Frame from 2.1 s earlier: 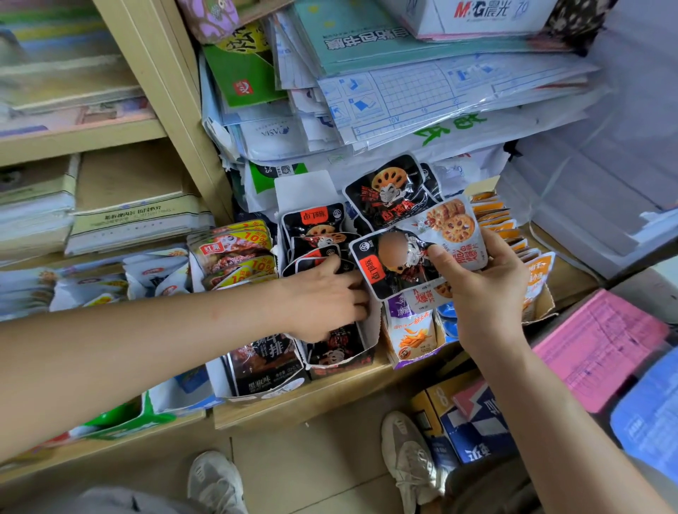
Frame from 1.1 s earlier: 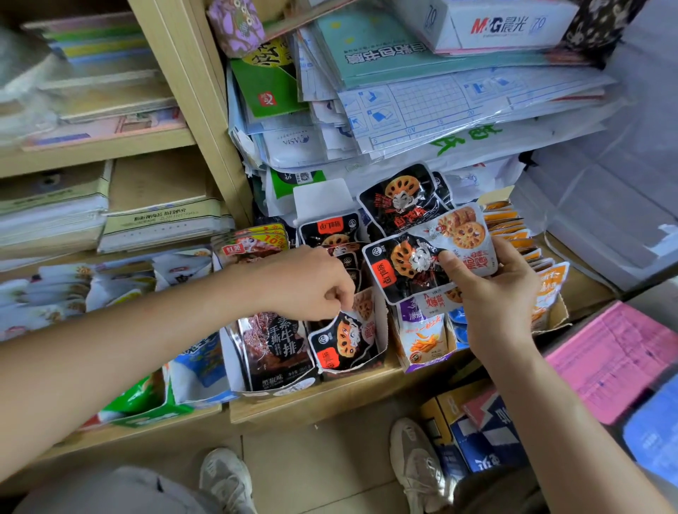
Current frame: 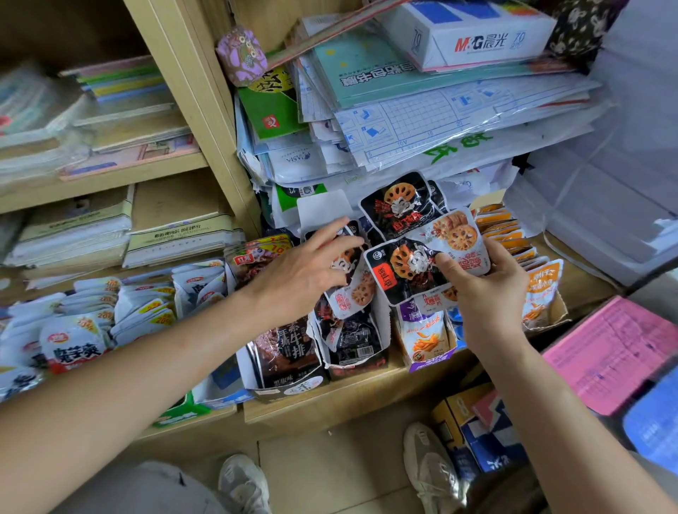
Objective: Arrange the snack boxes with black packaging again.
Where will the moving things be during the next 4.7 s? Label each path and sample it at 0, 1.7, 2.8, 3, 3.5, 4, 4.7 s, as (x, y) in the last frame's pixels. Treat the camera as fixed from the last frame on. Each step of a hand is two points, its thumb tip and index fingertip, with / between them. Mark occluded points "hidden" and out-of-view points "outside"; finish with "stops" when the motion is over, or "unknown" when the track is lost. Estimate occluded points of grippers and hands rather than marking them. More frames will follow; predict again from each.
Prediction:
black and white lotus root snack packet: hidden (350, 343) (333, 319) (334, 323) (342, 315) (348, 326) (347, 329)
black and white lotus root snack packet: (347, 282) (328, 256) stops
left hand: (315, 282)/(337, 287) (356, 320)/(367, 317) (386, 308)/(342, 302) (394, 316)/(346, 303) (354, 321)/(341, 305) (345, 308)/(353, 302) (356, 316)/(342, 293)

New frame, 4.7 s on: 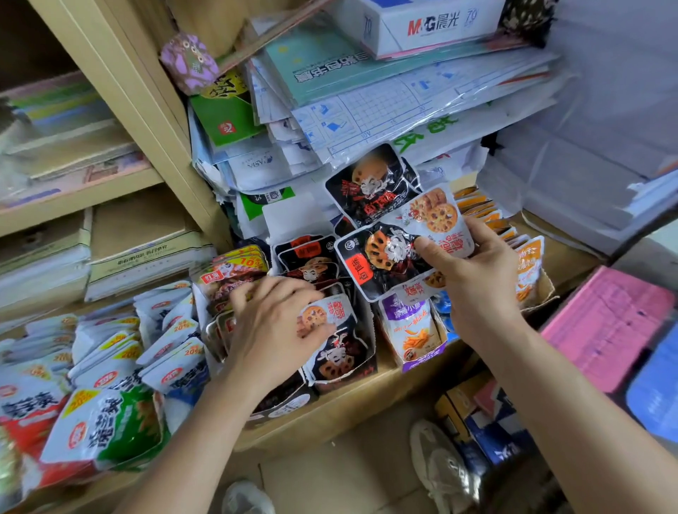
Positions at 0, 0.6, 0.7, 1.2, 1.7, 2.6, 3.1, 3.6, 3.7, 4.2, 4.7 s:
black and white lotus root snack packet: (405, 242) (403, 240) (403, 239) (402, 239) (414, 235) (416, 269) (412, 317) (348, 294) (347, 294) (298, 298) (296, 298)
black and white lotus root snack packet: (331, 337) (334, 357) (334, 355) (336, 339) (334, 335) (328, 325) (329, 342) (331, 363) stops
left hand: (338, 322)/(322, 299) (334, 352)/(343, 346) (333, 345)/(338, 343) (315, 312)/(314, 327) (314, 307)/(318, 313) (304, 295)/(303, 296) (349, 342)/(340, 305) (339, 293)/(314, 288) (335, 294)/(312, 284) (283, 292)/(277, 278) (277, 299)/(275, 282)
right hand: (418, 240)/(432, 220) (417, 238)/(433, 217) (417, 238)/(433, 217) (419, 238)/(433, 217) (430, 233)/(443, 213) (437, 265)/(445, 241) (429, 316)/(442, 294) (417, 322)/(432, 296) (422, 319)/(435, 296) (450, 301)/(462, 276) (458, 293)/(475, 266)

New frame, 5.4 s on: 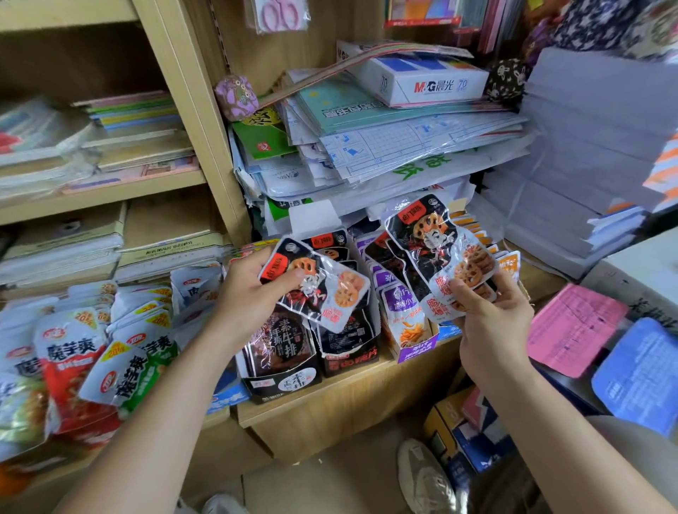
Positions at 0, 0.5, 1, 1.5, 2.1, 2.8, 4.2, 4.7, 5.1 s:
black and white lotus root snack packet: (315, 284) (344, 320) (339, 324) (339, 324) hidden hidden hidden hidden hidden
black and white lotus root snack packet: (439, 246) (435, 245) (402, 249) (301, 238) (344, 321) (334, 342) hidden hidden hidden
black and white lotus root snack packet: hidden hidden hidden (382, 300) (428, 268) (351, 301) (285, 312) (257, 299) (240, 296)
black and white lotus root snack packet: hidden hidden hidden hidden (455, 243) (363, 242) (408, 256) (376, 278) (350, 321)
black and white lotus root snack packet: hidden hidden hidden (322, 292) (381, 242) (311, 250) (272, 251) (236, 241) (214, 239)
left hand: (303, 270)/(303, 256) (335, 289)/(338, 265) (336, 268)/(324, 235) (290, 249)/(281, 234) (335, 311)/(335, 300) (341, 296)/(308, 262) (279, 297)/(268, 271) (251, 287)/(238, 267) (231, 283)/(217, 265)
right hand: (454, 277)/(469, 258) (450, 275)/(464, 255) (426, 286)/(433, 261) (401, 294)/(412, 265) (448, 264)/(460, 258) (376, 299)/(387, 288) (432, 272)/(424, 270) (382, 306)/(382, 294) (360, 327)/(379, 333)

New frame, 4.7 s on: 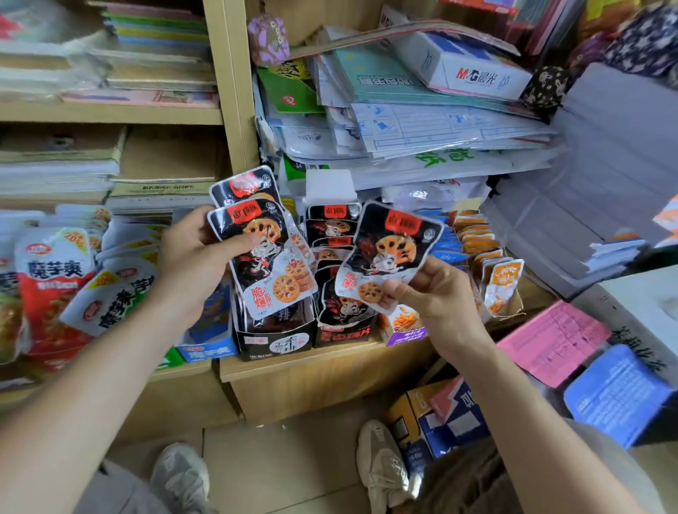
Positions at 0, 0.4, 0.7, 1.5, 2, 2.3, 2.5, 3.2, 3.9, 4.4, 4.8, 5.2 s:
black and white lotus root snack packet: (263, 255) (246, 249) (253, 253) (305, 300) (270, 277) (262, 264) (263, 261) (289, 273) (356, 290) (342, 272) (342, 198) (394, 198)
black and white lotus root snack packet: (387, 258) (350, 296) (352, 298) (352, 301) (352, 304) hidden hidden hidden hidden hidden hidden hidden
black and white lotus root snack packet: (252, 191) (226, 184) (233, 186) (344, 250) (411, 253) (359, 302) (354, 307) (358, 307) hidden hidden (353, 303) (353, 303)
left hand: (259, 241)/(249, 219) (240, 233)/(228, 212) (249, 235)/(238, 214) (302, 283)/(306, 245) (269, 257)/(266, 237) (257, 243)/(251, 226) (247, 237)/(249, 221) (273, 249)/(276, 232) (343, 285)/(350, 268) (327, 253)/(337, 238) (326, 184)/(325, 157) (346, 253)/(335, 219)
right hand: (389, 286)/(391, 274) (360, 304)/(379, 312) (365, 289)/(370, 261) (382, 274)/(382, 258) (427, 262)/(431, 260) (383, 295)/(382, 281) (378, 299)/(379, 296) (367, 284)/(366, 277) (385, 297)/(378, 272) (380, 293)/(386, 275) (377, 221)/(386, 195) (415, 197)/(415, 190)

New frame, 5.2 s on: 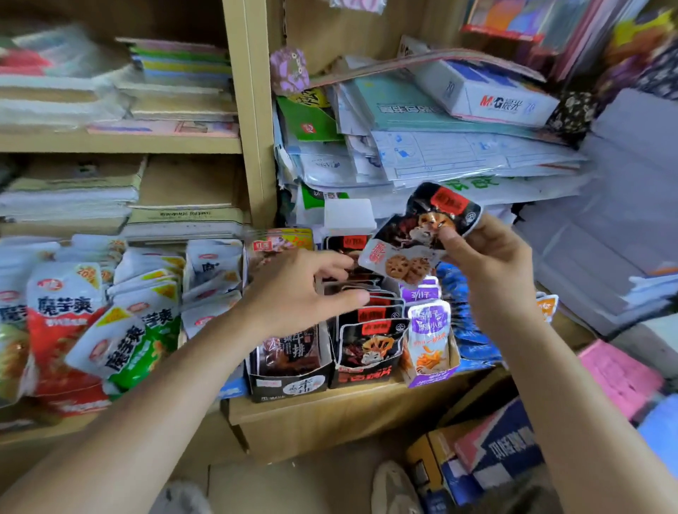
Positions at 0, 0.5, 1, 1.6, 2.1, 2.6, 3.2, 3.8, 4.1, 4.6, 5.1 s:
black and white lotus root snack packet: (420, 233) (423, 246) (426, 243) (388, 305) (372, 323) hidden hidden hidden hidden hidden hidden
black and white lotus root snack packet: hidden hidden hidden hidden (355, 306) (356, 290) (357, 292) (361, 301) (364, 281) (355, 227) (427, 242)
left hand: (369, 293)/(356, 253) (361, 334)/(360, 298) (379, 331)/(370, 299) (381, 355)/(368, 325) (353, 292)/(354, 278) (350, 266)/(351, 264) (345, 276)/(346, 270) (349, 276)/(346, 278) (337, 246)/(334, 248) (299, 219)/(295, 222) (363, 270)/(353, 243)
right hand: (443, 232)/(442, 225) (452, 251)/(452, 242) (452, 251)/(462, 249) (407, 308)/(387, 277) (394, 361)/(380, 308) (389, 337)/(379, 298) (407, 298)/(389, 291) (377, 334)/(368, 309) (382, 336)/(371, 310) (386, 314)/(388, 279) (457, 251)/(453, 243)

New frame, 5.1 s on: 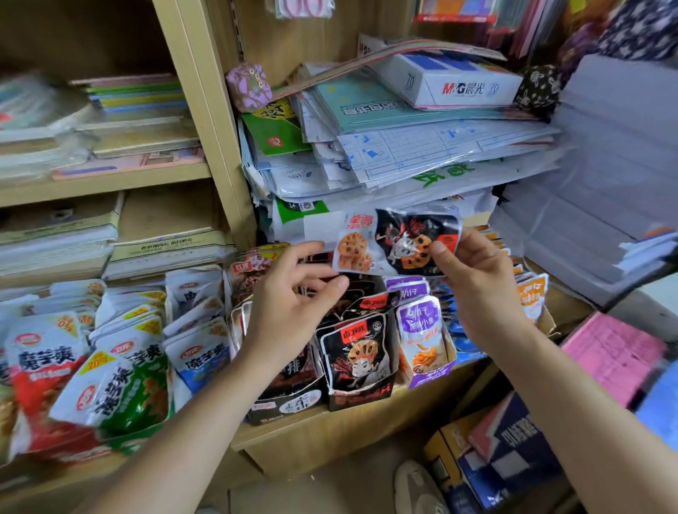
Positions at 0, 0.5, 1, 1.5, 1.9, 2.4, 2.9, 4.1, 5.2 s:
black and white lotus root snack packet: (397, 243) (382, 273) (338, 281) (351, 307) (341, 310) (335, 322) (335, 322) (335, 322) (341, 308)
left hand: (341, 279)/(327, 253) (346, 342)/(349, 329) (346, 349)/(356, 340) (344, 347)/(352, 336) (340, 333)/(346, 329) (321, 292)/(323, 289) (349, 305)/(356, 286) (348, 278)/(320, 285) (330, 304)/(338, 299)
right hand: (434, 246)/(428, 239) (413, 253)/(414, 252) (382, 265)/(378, 261) (369, 296)/(374, 305) (374, 300)/(359, 285) (368, 331)/(356, 327) (373, 354)/(360, 351) (368, 333)/(354, 307) (371, 326)/(366, 306)

